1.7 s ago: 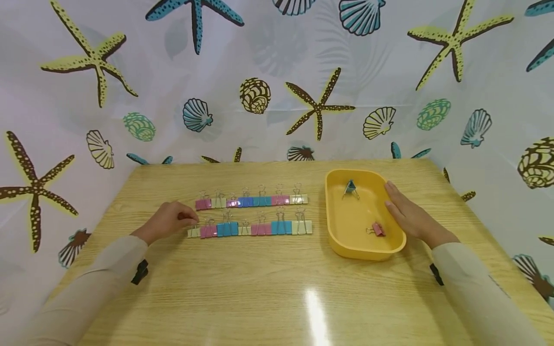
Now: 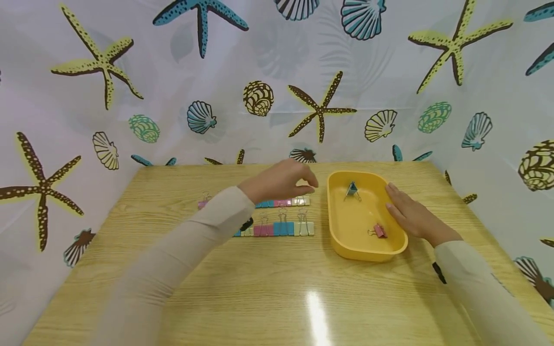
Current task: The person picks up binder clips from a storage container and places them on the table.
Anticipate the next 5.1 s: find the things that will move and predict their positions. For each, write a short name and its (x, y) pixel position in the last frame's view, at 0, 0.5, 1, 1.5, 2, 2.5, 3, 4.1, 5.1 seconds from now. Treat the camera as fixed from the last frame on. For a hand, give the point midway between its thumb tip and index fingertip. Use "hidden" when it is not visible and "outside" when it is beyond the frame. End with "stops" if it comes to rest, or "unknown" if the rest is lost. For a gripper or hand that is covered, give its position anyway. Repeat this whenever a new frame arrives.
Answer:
pink binder clip: (379, 231) (379, 231) (379, 231) (379, 231) (379, 231) (376, 231) (373, 223) (312, 230) (305, 250)
left hand: (315, 190) (369, 192) (376, 202) (376, 210) (377, 219) (374, 220) (373, 214) (312, 220) (307, 239)

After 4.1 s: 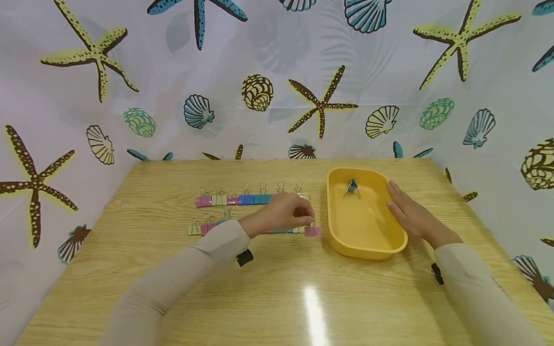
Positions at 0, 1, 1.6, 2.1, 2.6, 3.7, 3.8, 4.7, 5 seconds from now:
pink binder clip: (313, 231) (305, 250) stops
left hand: (313, 220) (307, 238) (307, 232) (335, 194) (364, 176) (364, 185) (363, 188) (360, 197) (356, 195)

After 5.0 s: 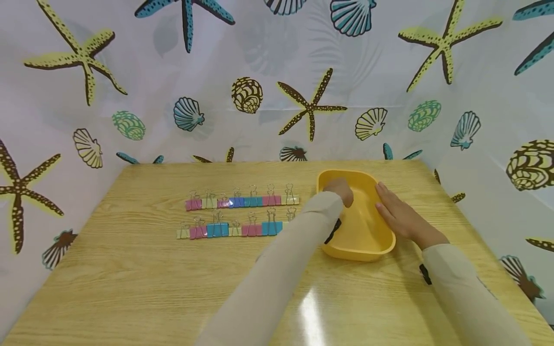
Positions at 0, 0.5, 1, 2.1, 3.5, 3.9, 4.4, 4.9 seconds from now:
large blue binder clip: (348, 189) (355, 201) (363, 200) (293, 230) (276, 252) (277, 252) stops
left hand: (345, 199) (348, 189) (356, 187) (301, 215) (278, 230) (275, 245) (279, 248) (279, 249)

